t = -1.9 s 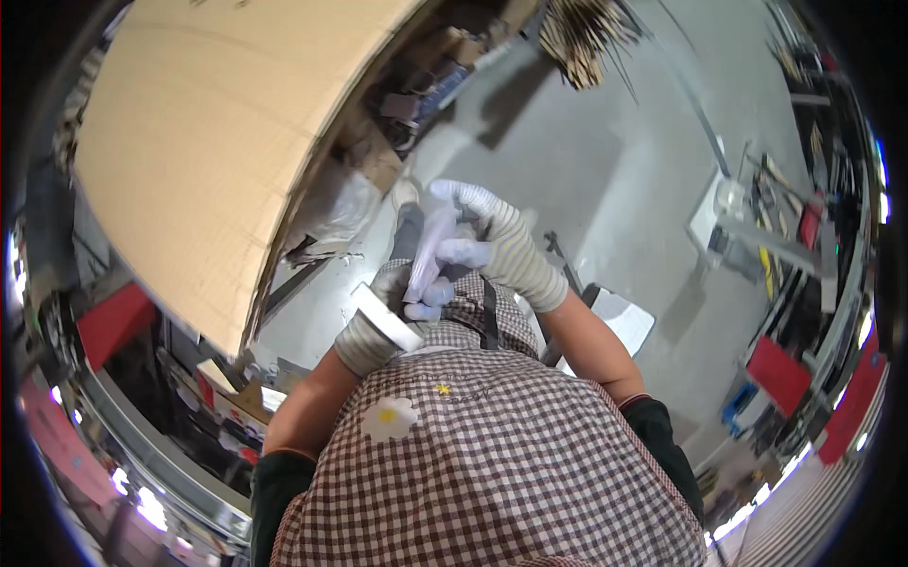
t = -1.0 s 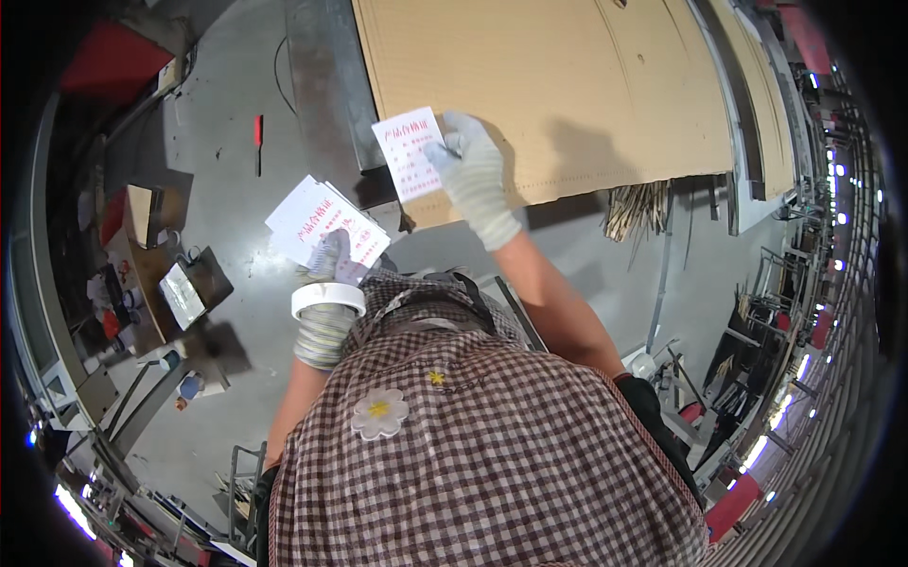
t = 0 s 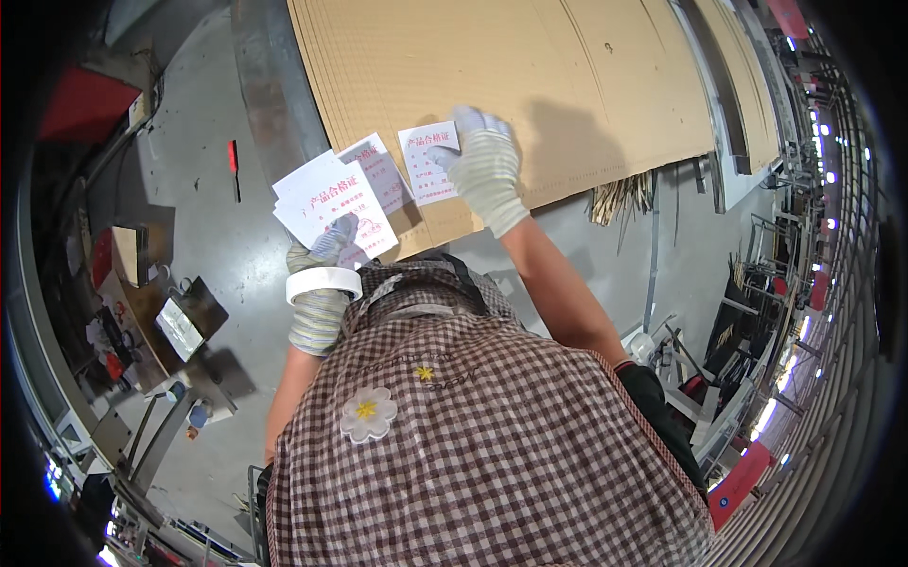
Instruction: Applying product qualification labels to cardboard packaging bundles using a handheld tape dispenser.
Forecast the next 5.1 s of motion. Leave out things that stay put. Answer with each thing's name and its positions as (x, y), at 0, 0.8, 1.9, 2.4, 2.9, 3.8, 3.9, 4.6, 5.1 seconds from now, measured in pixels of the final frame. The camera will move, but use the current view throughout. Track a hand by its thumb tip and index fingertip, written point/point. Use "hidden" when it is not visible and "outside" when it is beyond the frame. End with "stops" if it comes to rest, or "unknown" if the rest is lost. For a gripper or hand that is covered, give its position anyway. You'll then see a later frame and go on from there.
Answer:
stack of white certificate labels: (332, 207) (339, 194) (387, 190) (372, 188) (363, 189) (364, 193) (338, 194) (343, 190) (383, 198)
white tape roll: (324, 283) (322, 263) (365, 269) (361, 261) (353, 263) (350, 266) (331, 267) (334, 261) (353, 277)
white certificate label: (430, 160) (249, 265) stops
white certificate label: hidden (465, 143) hidden hidden (283, 243) stops
white certificate label: hidden hidden hidden hidden (433, 148) (405, 171) stops
white certificate label: hidden hidden hidden hidden hidden (454, 171) (445, 173) (432, 167) (429, 161)
left hand: (344, 219)/(336, 208) (348, 204)/(340, 189) (395, 206)/(385, 192) (381, 196)/(373, 181) (387, 200)/(373, 189) (359, 205)/(352, 193) (343, 204)/(343, 194) (344, 202)/(338, 191) (379, 210)/(382, 194)
right hand: (443, 139)/(463, 109) (484, 120)/(501, 101) (441, 200)/(439, 195) (419, 178)/(411, 165) (436, 140)/(446, 127) (456, 157)/(463, 146) (453, 161)/(456, 154) (445, 216)/(459, 160) (442, 190)/(437, 192)

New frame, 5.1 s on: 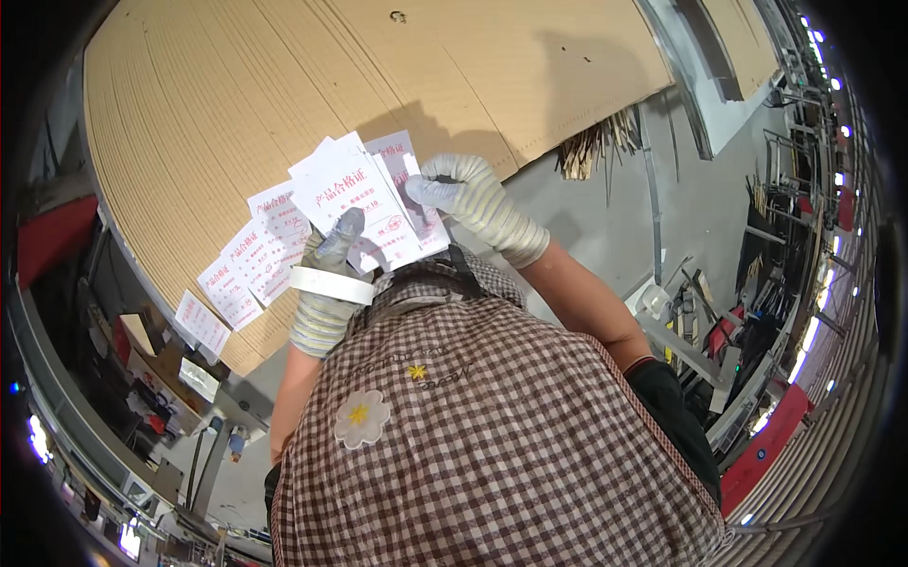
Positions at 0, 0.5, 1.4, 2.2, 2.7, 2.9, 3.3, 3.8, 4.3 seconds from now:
stack of white certificate labels: (355, 198) (335, 179) (348, 191) (333, 196) (361, 184) (338, 181) (346, 189) (349, 180) (348, 147)
white tape roll: (332, 285) (330, 268) (338, 266) (334, 275) (351, 266) (347, 270) (338, 269) (348, 264) (339, 229)
white certificate label: (416, 213) (441, 143) (220, 288) stops
white certificate label: hidden hidden (425, 144) (254, 250) stops
white certificate label: hidden hidden hidden (417, 192) (289, 211) stops
white certificate label: hidden hidden hidden hidden (393, 204) (414, 207) (420, 138) stops
white certificate label: hidden hidden hidden hidden hidden hidden (379, 195) (468, 122) (406, 123)
left hand: (351, 213)/(355, 194) (340, 188)/(346, 172) (345, 199)/(350, 190) (348, 216)/(340, 202) (385, 204)/(368, 184) (363, 203)/(359, 192) (351, 201)/(339, 186) (356, 190)/(350, 182) (347, 157)/(348, 150)
right hand: (414, 185)/(411, 187) (459, 124)/(456, 107) (433, 129)/(433, 104) (423, 180)/(417, 166) (412, 197)/(419, 183) (426, 195)/(417, 186) (451, 121)/(465, 105) (480, 112)/(489, 102) (428, 102)/(433, 81)

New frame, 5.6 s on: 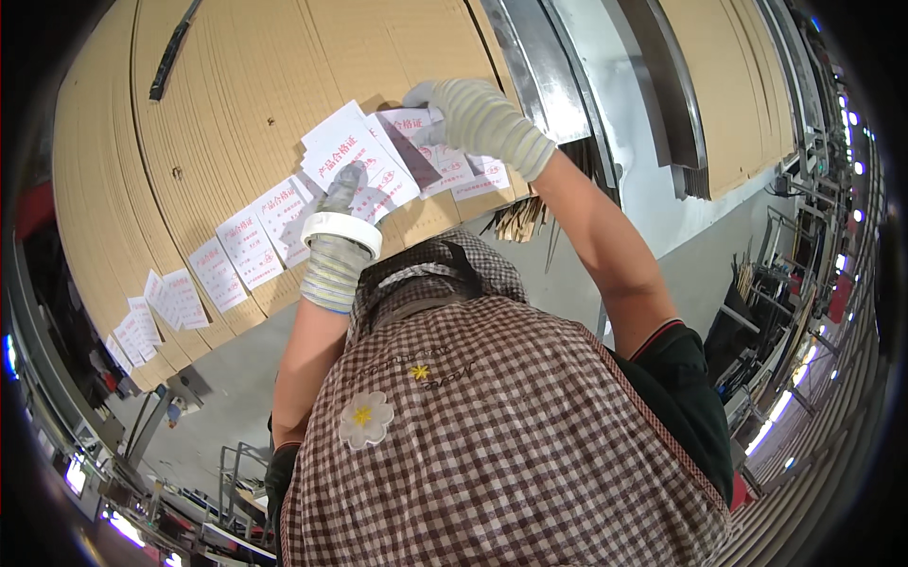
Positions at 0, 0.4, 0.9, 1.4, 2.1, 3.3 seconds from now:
stack of white certificate labels: (355, 162) (352, 150) (317, 126) hidden hidden hidden
white tape roll: (340, 232) (350, 258) (308, 168) (235, 163) (316, 318) (323, 251)
metal stand with white top: hidden hidden (552, 274) (563, 276) (425, 251) (508, 249)
left hand: (350, 166)/(356, 158) (371, 188)/(380, 154) (322, 147)/(329, 140) (220, 141)/(231, 139) (298, 269)/(316, 262) (309, 279)/(326, 269)
right hand: (418, 137)/(415, 101) (435, 140)/(430, 92) (423, 115)/(444, 93) (610, 276)/(597, 280) (408, 240)/(437, 199) (359, 288)/(337, 249)

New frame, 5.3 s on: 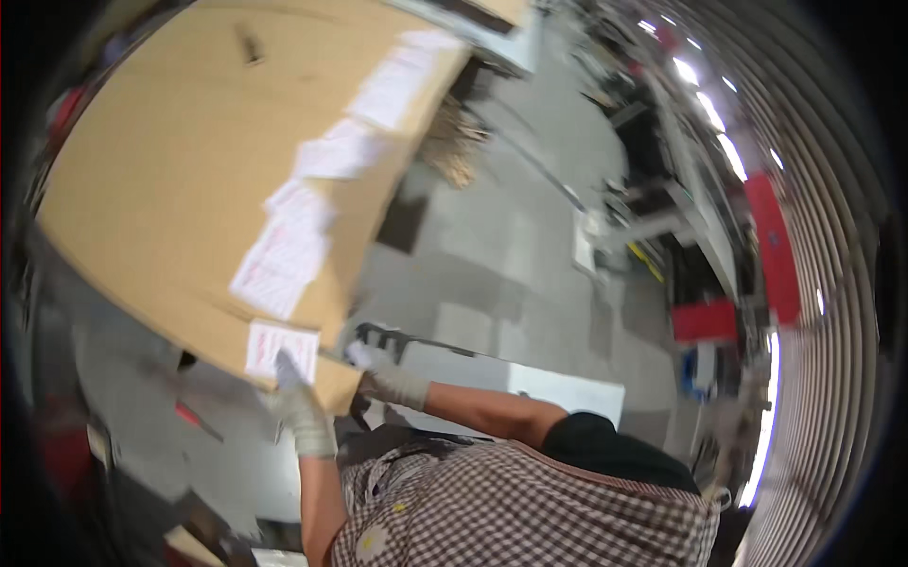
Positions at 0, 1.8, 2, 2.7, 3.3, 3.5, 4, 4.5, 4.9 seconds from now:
white tape roll: hidden (393, 314) (388, 333) (370, 399) hidden hidden hidden hidden (418, 339)
bundle of long cardboard strips: (177, 305) (236, 323) (187, 441) (326, 338) (329, 352) (333, 385) (356, 425) stops
white certificate label: (281, 352) (335, 369) (282, 447) (417, 365) (428, 396) (414, 409) (497, 474) (517, 476) hidden
left hand: (278, 356)/(262, 351) (317, 404)/(316, 398) (321, 441)/(316, 435) (444, 394)/(418, 383) (415, 388)/(390, 381) (375, 415)/(370, 420) (318, 411)/(310, 390) (360, 421)/(331, 407) (366, 431)/(328, 414)
right hand: (344, 353)/(336, 355) (357, 369)/(362, 354) (336, 451)/(330, 431) (469, 396)/(452, 371) (415, 343)/(413, 338) (438, 378)/(424, 379) (373, 412)/(357, 393) (388, 426)/(373, 391) (422, 410)/(403, 376)

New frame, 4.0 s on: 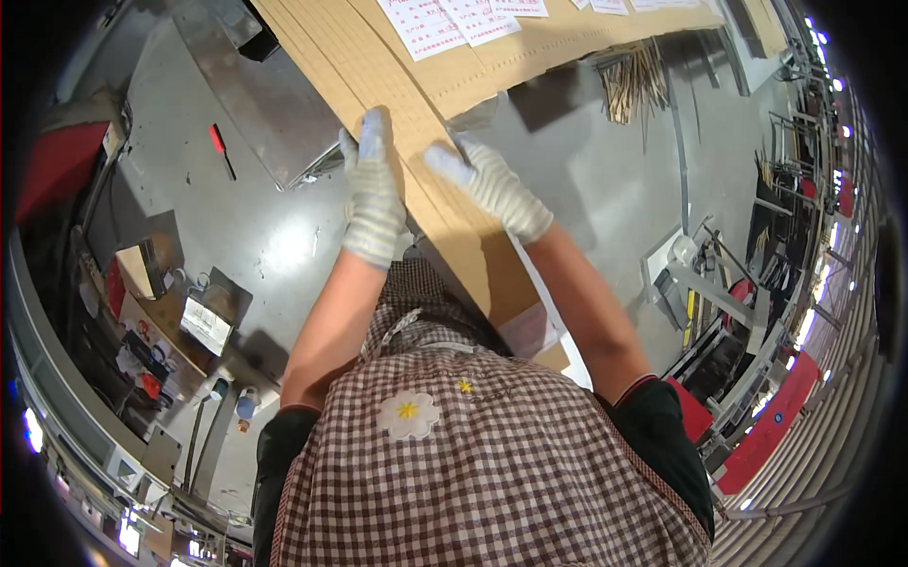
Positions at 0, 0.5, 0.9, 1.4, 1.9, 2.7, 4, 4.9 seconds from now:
white tape roll: hidden hidden (516, 169) (493, 163) (499, 152) (499, 152) (423, 204) hidden
bundle of long cardboard strips: (411, 156) (408, 153) (408, 154) (413, 158) (387, 141) (353, 180) (348, 167) (412, 161)
white certificate label: (528, 333) (542, 358) hidden hidden hidden hidden (489, 377) hidden
left hand: (379, 119)/(384, 109) (419, 158)/(393, 137) (416, 174)/(382, 147) (400, 217)/(390, 211) (411, 178)/(406, 157) (434, 163)/(429, 147) (382, 229)/(373, 192) (421, 188)/(362, 156)
right hand: (441, 157)/(435, 138) (441, 194)/(448, 160) (495, 200)/(498, 156) (466, 184)/(484, 159) (403, 227)/(430, 190) (366, 245)/(376, 206) (368, 247)/(386, 192) (465, 159)/(472, 153)

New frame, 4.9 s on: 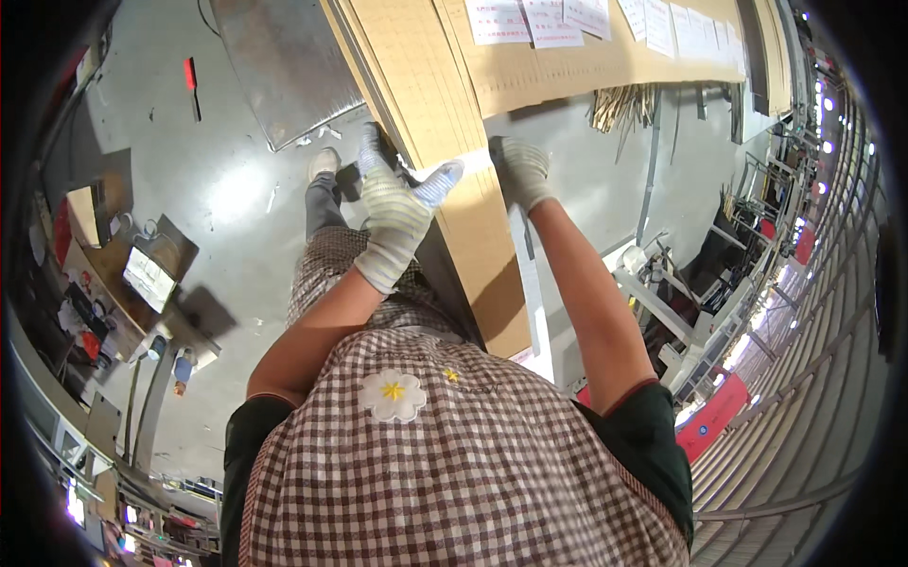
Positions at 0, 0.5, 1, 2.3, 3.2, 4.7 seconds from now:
white tape roll: hidden hidden hidden hidden (488, 196) (467, 188)
bundle of long cardboard strips: (440, 142) (449, 145) (441, 150) (467, 163) (461, 171) (461, 171)
left hand: (458, 166)/(399, 121) (457, 181)/(424, 168) (448, 154)/(425, 144) (453, 109)/(395, 75) (470, 232)/(434, 195) (467, 182)/(459, 155)
right hand: (485, 152)/(492, 149) (484, 179)/(482, 170) (475, 165)/(465, 157) (501, 172)/(503, 148) (498, 247)/(459, 209) (471, 184)/(505, 156)

